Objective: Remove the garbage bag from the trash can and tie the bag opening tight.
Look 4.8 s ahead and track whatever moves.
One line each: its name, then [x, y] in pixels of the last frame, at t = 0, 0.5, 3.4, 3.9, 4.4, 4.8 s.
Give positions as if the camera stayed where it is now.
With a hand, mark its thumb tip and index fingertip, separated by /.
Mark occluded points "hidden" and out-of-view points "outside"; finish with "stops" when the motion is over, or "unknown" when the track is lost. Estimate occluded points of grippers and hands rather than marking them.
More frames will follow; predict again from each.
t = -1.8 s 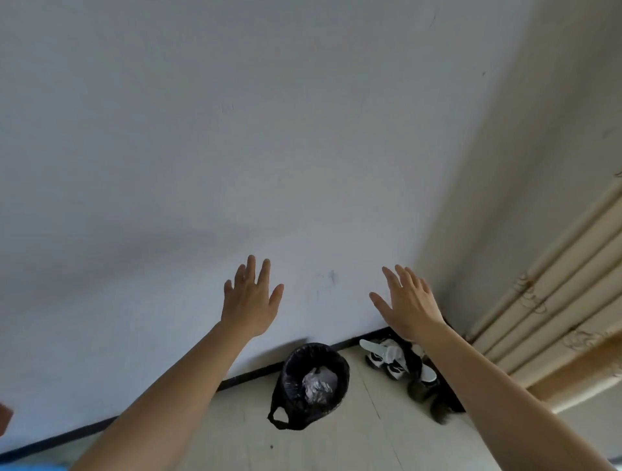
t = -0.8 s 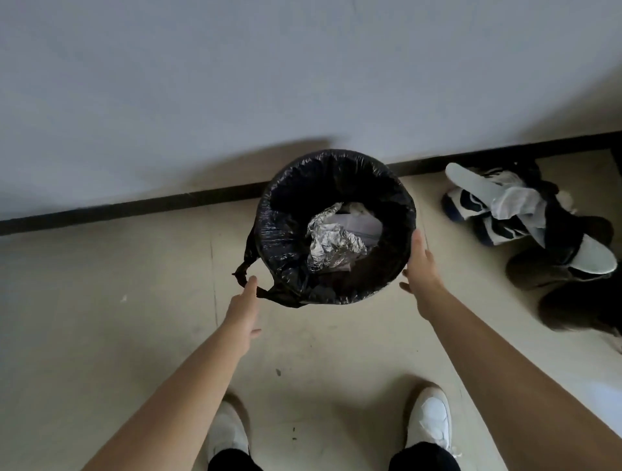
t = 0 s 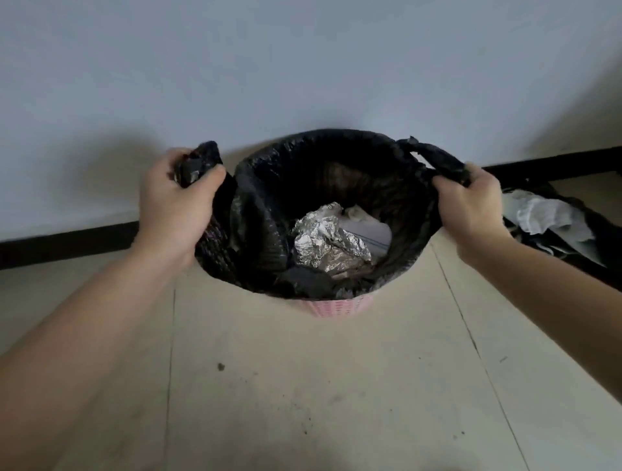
black plastic garbage bag: [326, 218] [300, 232] [359, 254] [310, 196] [10, 184] [138, 351]
left hand: [225, 165]/[218, 160] [262, 141]/[258, 143] [341, 262]/[326, 209] [79, 55]/[145, 51] outside [65, 289]/[85, 296]
right hand: [434, 178]/[430, 183] [383, 201]/[396, 201] [383, 146]/[390, 142] outside outside [123, 283]/[135, 282]

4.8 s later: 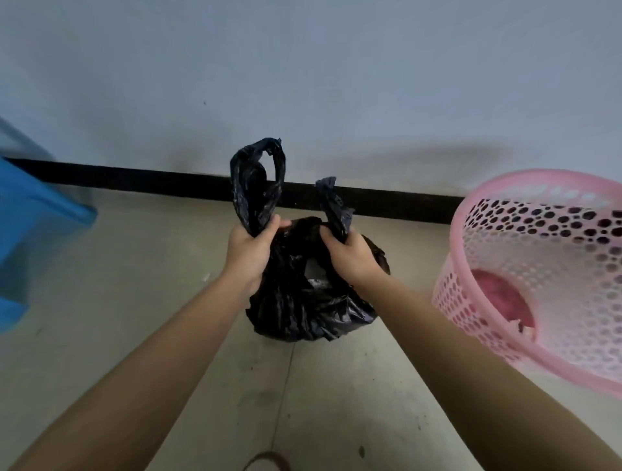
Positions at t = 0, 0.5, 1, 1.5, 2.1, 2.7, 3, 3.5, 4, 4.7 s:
black plastic garbage bag: [309, 286] [315, 283] [311, 268] [307, 266] [308, 277] [308, 286] [314, 292] [318, 283] [306, 269] [306, 282]
left hand: [281, 216]/[288, 226] [315, 212]/[315, 215] [283, 190]/[274, 210] [249, 210]/[250, 209] [276, 198]/[269, 202] [309, 251]/[310, 242] [313, 234]/[322, 246] [300, 224]/[320, 252] [269, 207]/[288, 204] [301, 246]/[297, 226]
right hand: [320, 225]/[320, 229] [313, 241]/[324, 234] [335, 225]/[327, 221] [361, 196]/[352, 201] [319, 241]/[317, 245] [336, 240]/[337, 243] [325, 265]/[323, 263] [365, 173]/[353, 189] [329, 241]/[330, 214] [330, 252]/[325, 253]

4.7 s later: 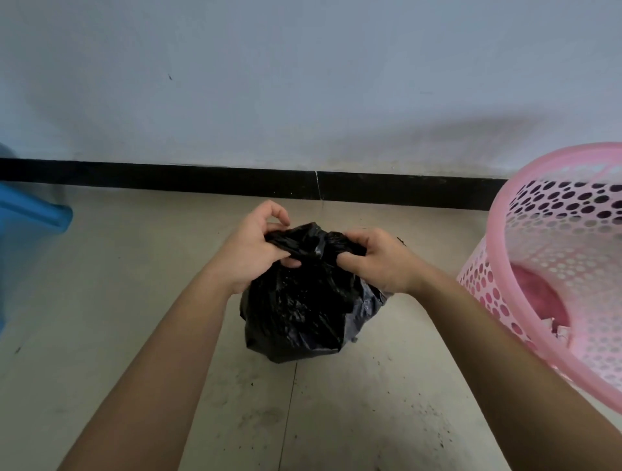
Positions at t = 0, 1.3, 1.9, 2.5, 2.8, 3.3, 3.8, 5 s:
black plastic garbage bag: [307, 294] [303, 313] [315, 303] [312, 296] [317, 277] [327, 264] [320, 261] [336, 297]
left hand: [299, 250]/[293, 228] [283, 229]/[272, 241] [291, 277]/[291, 235] [284, 232]/[297, 243] [274, 214]/[290, 205] [240, 223]/[262, 237] [283, 249]/[277, 240] [314, 237]/[321, 242]
right hand: [334, 257]/[329, 258] [313, 290]/[315, 287] [313, 306]/[317, 297] [346, 232]/[343, 223] [367, 222]/[354, 229] [382, 220]/[375, 217] [344, 230]/[358, 212] [347, 257]/[354, 262]

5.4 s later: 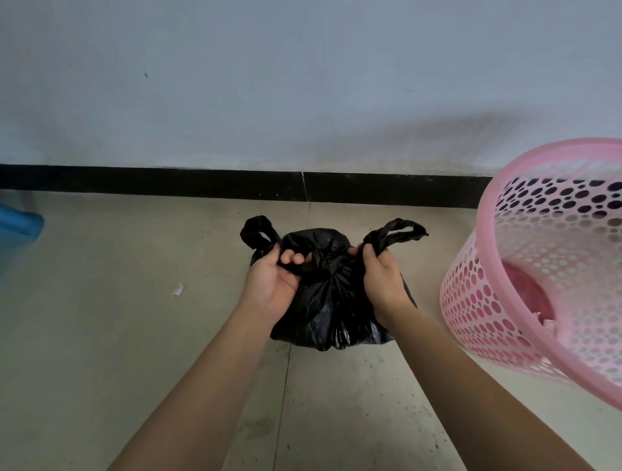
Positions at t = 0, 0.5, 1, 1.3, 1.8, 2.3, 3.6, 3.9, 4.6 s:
black plastic garbage bag: [328, 291] [317, 279] [326, 288] [324, 288] [317, 293] [322, 300] [321, 306] [314, 310] [323, 319]
left hand: [282, 244]/[291, 246] [223, 240]/[241, 247] [293, 223]/[274, 211] [264, 217]/[280, 215] [300, 238]/[304, 224] [304, 236]/[319, 251] [290, 255]/[290, 249] [292, 246]/[305, 234] [290, 238]/[311, 249]
right hand: [367, 245]/[353, 249] [384, 225]/[374, 237] [355, 208]/[358, 198] [371, 240]/[361, 269] [345, 245]/[345, 253] [336, 233]/[332, 226] [332, 201]/[330, 216] [335, 218]/[323, 230] [353, 214]/[341, 223]

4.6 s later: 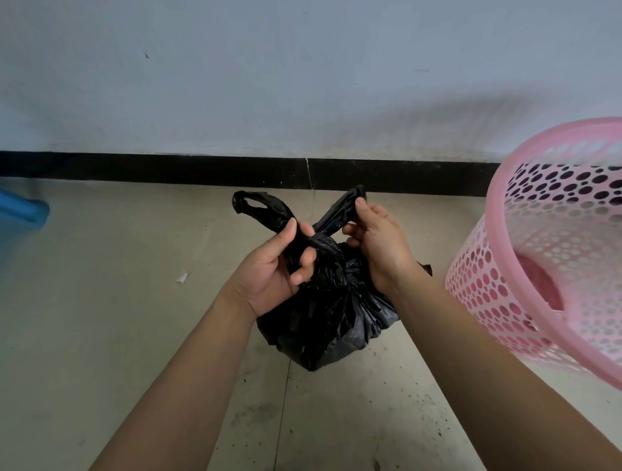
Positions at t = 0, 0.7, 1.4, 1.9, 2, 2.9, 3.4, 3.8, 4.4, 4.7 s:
black plastic garbage bag: [327, 306] [321, 288] [314, 268] [318, 258] [323, 261] [319, 287] [312, 281] [322, 284] [319, 299] [319, 302]
left hand: [294, 224]/[315, 235] [314, 232]/[291, 245] [307, 226]/[276, 231] [311, 242]/[279, 241] [313, 248]/[281, 242] [296, 238]/[292, 246] [307, 224]/[287, 233] [301, 240]/[279, 237] [301, 241]/[286, 239] [307, 244]/[291, 241]
right hand: [358, 199]/[346, 209] [350, 199]/[381, 222] [331, 238]/[329, 220] [339, 247]/[352, 265] [340, 251]/[348, 267] [342, 264]/[339, 256] [329, 268]/[325, 255] [347, 229]/[339, 223] [333, 257]/[329, 258] [327, 242]/[320, 230]

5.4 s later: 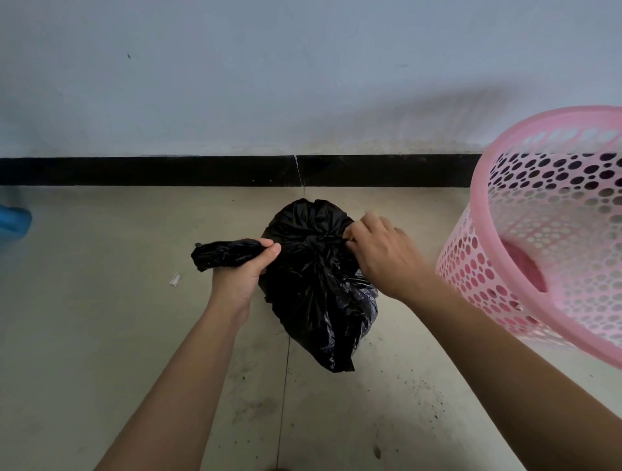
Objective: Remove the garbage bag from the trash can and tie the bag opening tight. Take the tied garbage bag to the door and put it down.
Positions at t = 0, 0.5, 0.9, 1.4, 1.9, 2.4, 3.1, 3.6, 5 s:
black plastic garbage bag: [317, 282] [318, 293] [326, 314] hidden hidden hidden hidden hidden hidden
left hand: [279, 247]/[275, 244] [287, 279]/[276, 260] [296, 300]/[292, 287] unknown
right hand: [349, 240]/[350, 236] [344, 278]/[347, 272] [347, 292]/[353, 279] unknown

